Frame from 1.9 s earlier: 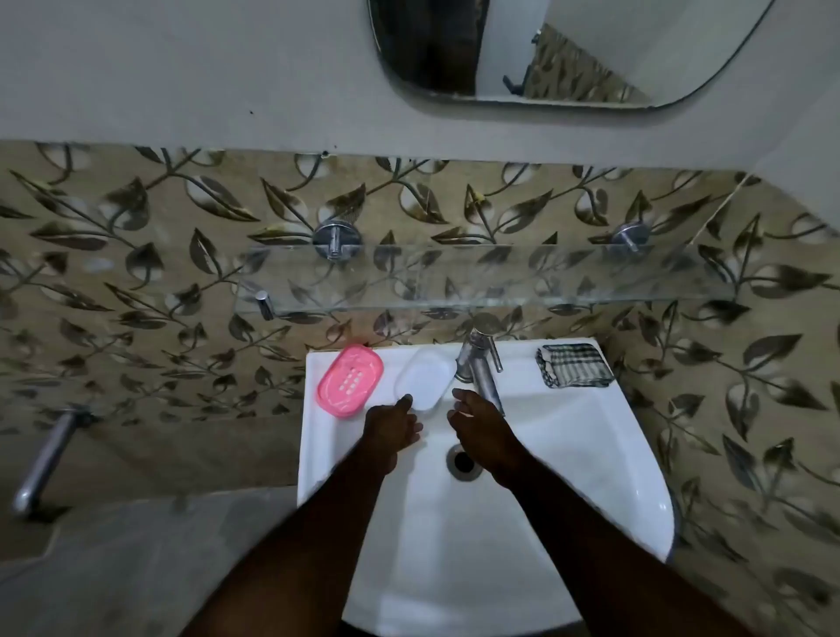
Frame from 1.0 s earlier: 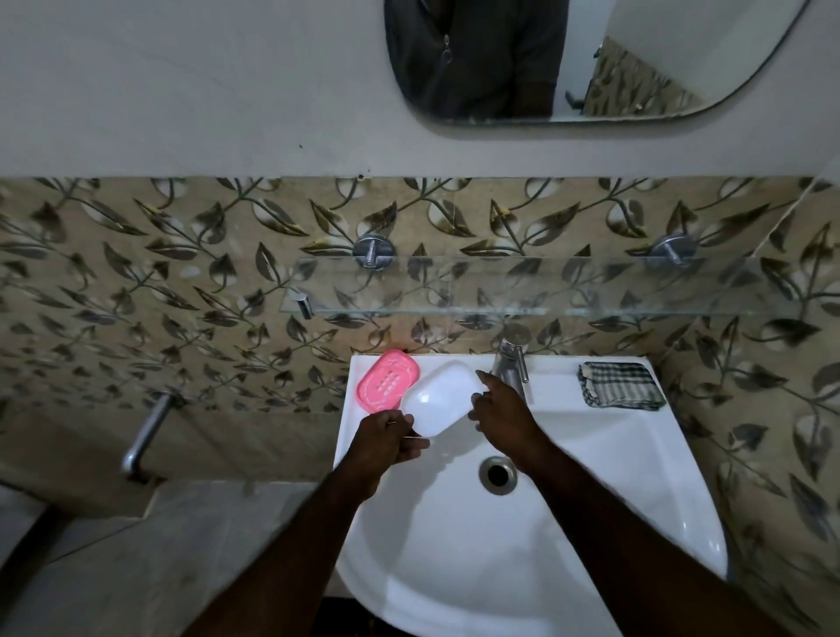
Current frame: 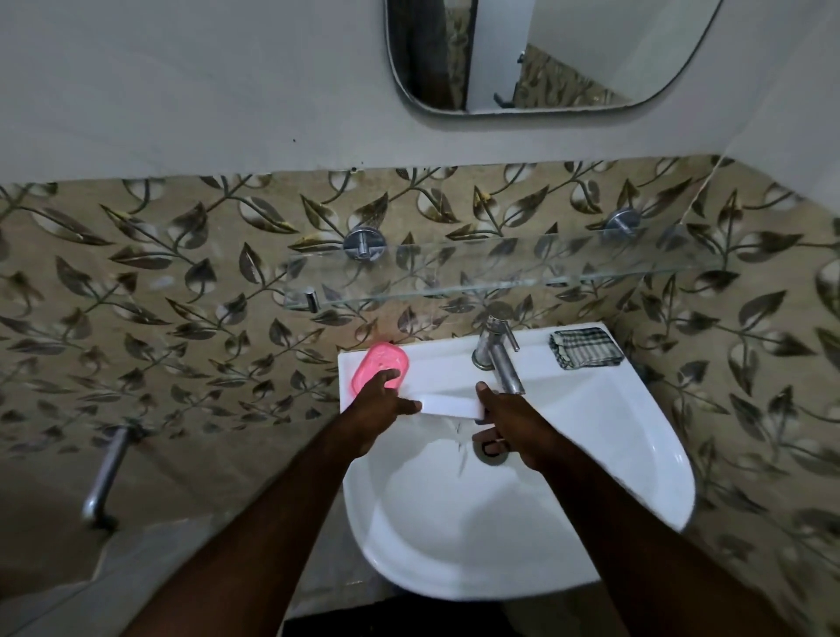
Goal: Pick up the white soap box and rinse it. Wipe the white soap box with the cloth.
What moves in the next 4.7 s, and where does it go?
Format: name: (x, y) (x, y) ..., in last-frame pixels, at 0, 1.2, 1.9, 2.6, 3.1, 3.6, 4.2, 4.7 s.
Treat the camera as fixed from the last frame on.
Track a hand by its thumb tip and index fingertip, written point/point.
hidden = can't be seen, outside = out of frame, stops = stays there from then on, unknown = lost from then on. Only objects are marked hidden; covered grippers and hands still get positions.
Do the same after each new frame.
white soap box: (444, 405) (454, 355) (488, 358) (482, 350) (493, 351) (480, 331) (492, 346) (504, 379)
checkered cloth: (585, 348) (585, 348) (585, 348) (585, 348) (585, 348) (595, 341) (608, 330) (540, 371)
left hand: (420, 407)/(402, 373) (421, 368)/(411, 350) (394, 365)/(404, 364) (428, 352)/(425, 351) (497, 333)/(507, 339) (455, 299)/(499, 308) (476, 312)/(494, 322) (493, 342)/(523, 349)
right hand: (479, 383)/(476, 407) (487, 326)/(493, 340) (496, 353)/(528, 334) (495, 353)/(507, 322) (560, 317)/(561, 334) (547, 346)/(572, 337) (625, 306)/(602, 305) (521, 372)/(509, 349)

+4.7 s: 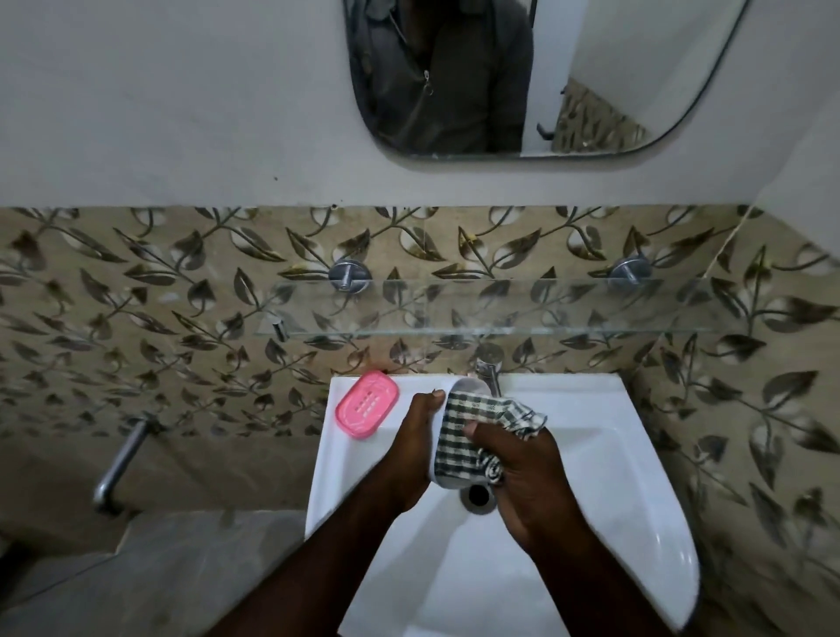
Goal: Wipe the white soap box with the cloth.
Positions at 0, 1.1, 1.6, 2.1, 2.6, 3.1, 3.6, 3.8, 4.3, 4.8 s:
white soap box: (458, 433) (398, 435) (423, 424) (423, 412) (431, 388) (438, 392) (428, 383) (436, 400) (435, 384) (438, 369)
checkered cloth: (483, 435) (405, 426) (425, 402) (425, 410) (429, 414) (449, 373) (431, 418) (452, 374) (438, 446) (435, 460)
left hand: (450, 392)/(485, 403) (396, 380)/(430, 401) (406, 367)/(447, 390) (409, 363)/(454, 384) (414, 343)/(454, 362) (418, 343)/(463, 354) (410, 338)/(457, 354) (417, 347)/(460, 355) (410, 337)/(442, 334) (419, 320)/(447, 325)
right hand: (465, 432)/(463, 403) (390, 424)/(390, 393) (414, 392)/(406, 371) (416, 411)/(409, 389) (419, 412)/(406, 399) (436, 368)/(426, 346) (419, 420)/(408, 405) (433, 371)/(425, 346) (413, 459)/(407, 433) (428, 456)/(417, 411)

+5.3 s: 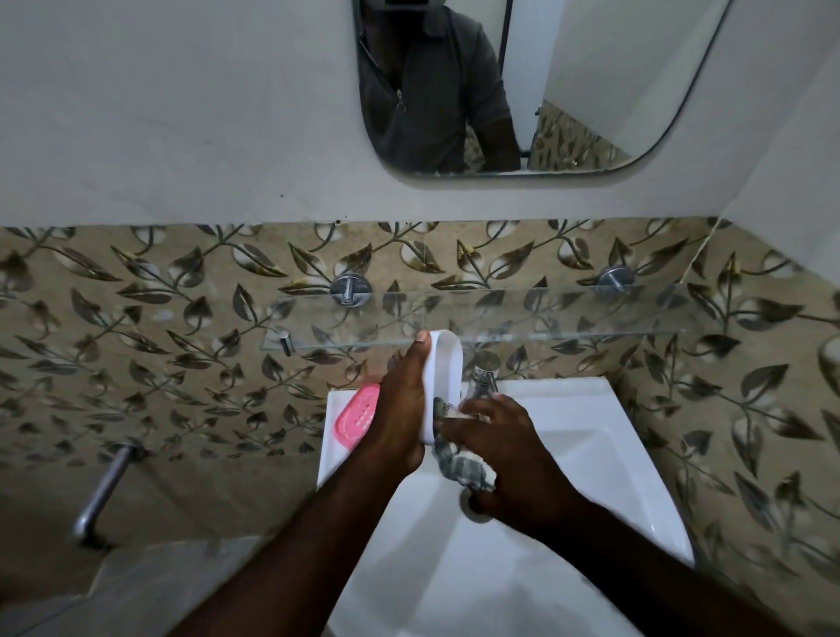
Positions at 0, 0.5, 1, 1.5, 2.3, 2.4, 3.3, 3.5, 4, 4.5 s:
white soap box: (442, 385) (449, 381) (453, 370) (444, 375) (450, 396) (457, 400) (454, 395) (456, 402) (458, 392) (453, 392)
checkered cloth: (463, 456) (465, 438) (461, 425) (457, 438) (463, 429) (468, 443) (463, 448) (471, 433) (464, 442) (467, 434)
left hand: (428, 328)/(442, 339) (437, 331)/(451, 339) (438, 321)/(454, 335) (429, 327)/(441, 335) (459, 371)/(468, 359) (461, 371)/(471, 360) (453, 369)/(471, 353) (457, 374)/(471, 361) (443, 360)/(475, 350) (453, 365)/(473, 347)
right hand: (464, 472)/(436, 417) (464, 452)/(443, 413) (475, 450)/(443, 403) (445, 445)/(426, 408) (484, 452)/(449, 405) (465, 452)/(443, 438) (460, 455)/(428, 435) (486, 452)/(449, 415) (470, 450)/(434, 424) (476, 440)/(445, 409)

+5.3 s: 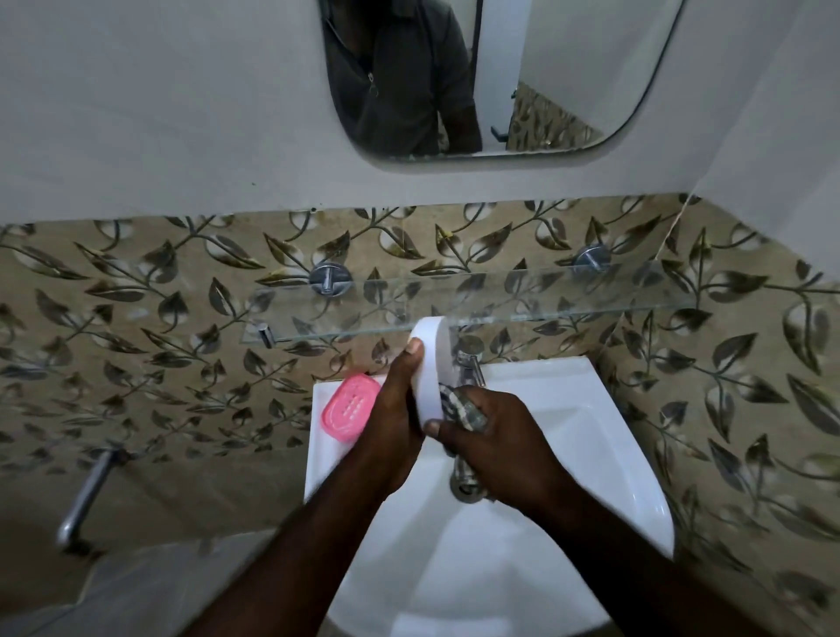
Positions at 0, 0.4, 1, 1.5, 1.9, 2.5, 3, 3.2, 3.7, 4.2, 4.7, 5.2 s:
white soap box: (432, 372) (432, 386) (424, 381) (422, 386) (423, 410) (427, 408) (432, 414) (442, 414) (429, 418) (437, 431) (429, 414) (427, 410)
checkered cloth: (463, 414) (442, 450) (438, 444) (435, 450) (466, 425) (428, 426) (442, 448) (454, 444) (428, 445) (442, 400) (440, 466) (423, 461)
left hand: (418, 345)/(455, 354) (418, 347)/(439, 353) (402, 339)/(432, 358) (408, 339)/(432, 358) (423, 366)/(443, 379) (408, 357)/(440, 374) (416, 364)/(446, 382) (423, 361)/(459, 381) (414, 369)/(452, 394) (422, 375)/(448, 393) (408, 365)/(441, 378) (413, 355)/(437, 368)
right hand: (434, 418)/(453, 426) (452, 459)/(419, 427) (433, 453)/(429, 467) (443, 458)/(418, 434) (455, 425)/(458, 408) (438, 426)/(420, 409) (426, 441)/(444, 456) (440, 411)/(439, 414) (433, 446)/(412, 438) (450, 416)/(447, 400) (422, 431)/(419, 446) (430, 462)/(407, 463)

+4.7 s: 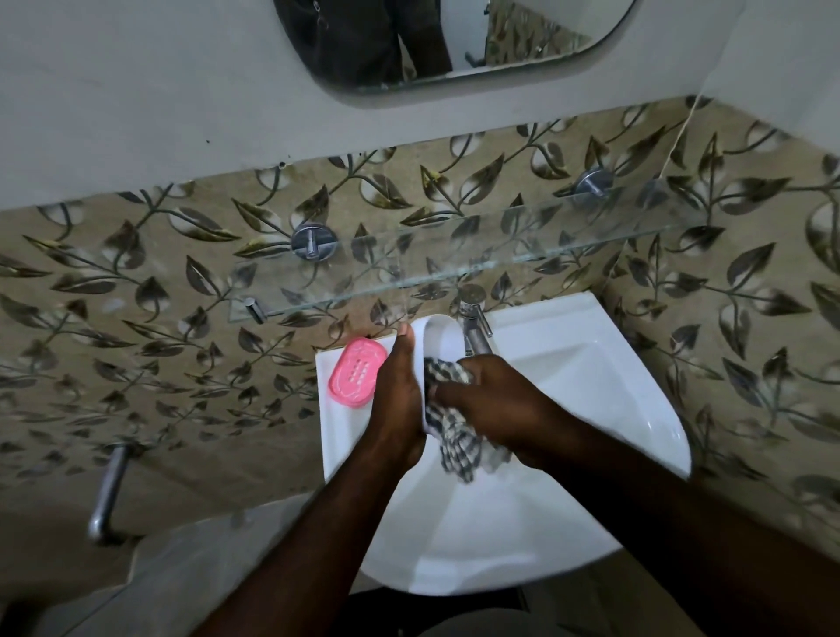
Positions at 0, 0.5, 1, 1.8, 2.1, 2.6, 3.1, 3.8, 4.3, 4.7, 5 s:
white soap box: (438, 372) (437, 368) (440, 385) (425, 373) (407, 381) (437, 388) (444, 372) (457, 371) (439, 349) (437, 332) (434, 323)
checkered cloth: (458, 423) (439, 420) (446, 370) (424, 428) (455, 394) (492, 437) (516, 406) (531, 327) (462, 310) (457, 301) (456, 298)
left hand: (411, 323)/(447, 333) (415, 313)/(441, 323) (425, 326)/(454, 339) (402, 321)/(426, 334) (401, 330)/(421, 332) (382, 338)/(449, 362) (420, 341)/(453, 340) (437, 330)/(464, 330) (456, 360)/(460, 322) (448, 350)/(462, 317) (444, 340)/(451, 311)
right hand: (434, 389)/(434, 405) (447, 420)/(423, 424) (457, 381)/(437, 358) (428, 436)/(404, 430) (452, 366)/(441, 356) (457, 376)/(428, 360) (481, 370)/(477, 375) (515, 321)/(516, 308) (472, 317)/(437, 282) (476, 313)/(439, 275) (474, 308)/(434, 272)

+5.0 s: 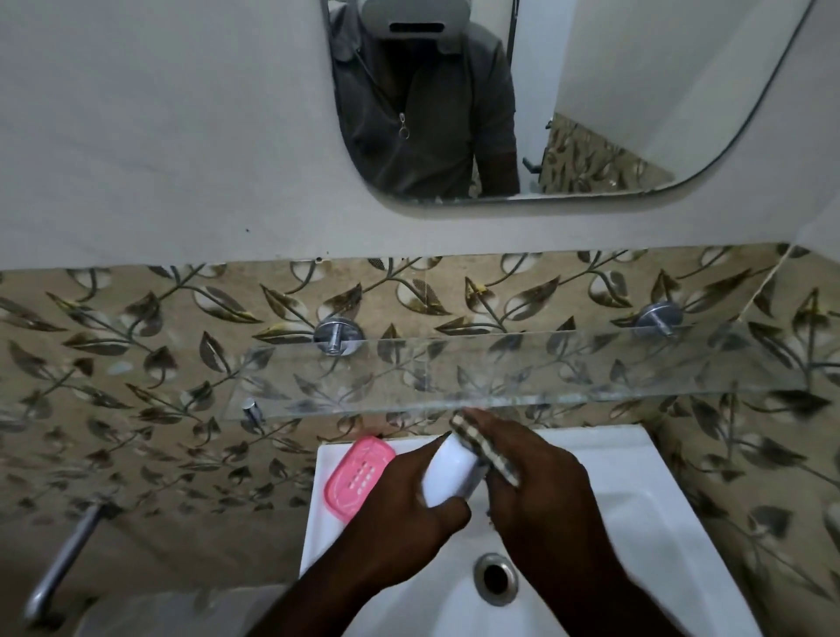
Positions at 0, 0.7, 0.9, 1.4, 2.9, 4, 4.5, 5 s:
white soap box: (453, 474) (460, 508) (456, 521) (463, 544) (461, 562) (465, 558) (446, 511) (428, 538)
checkered cloth: (484, 447) (486, 485) (483, 503) (485, 543) (492, 551) (543, 567) (480, 521) (473, 511)
left hand: (462, 494)/(477, 469) (466, 539)/(500, 500) (469, 551)/(491, 524) (480, 570)/(495, 540) (477, 598)/(486, 549) (496, 590)/(474, 503) (473, 544)/(457, 539) (430, 589)/(421, 565)
right hand: (505, 464)/(462, 409) (494, 516)/(457, 459) (512, 529)/(458, 473) (514, 572)/(471, 502) (516, 562)/(465, 501) (498, 565)/(481, 508) (517, 531)/(463, 476) (497, 541)/(459, 474)

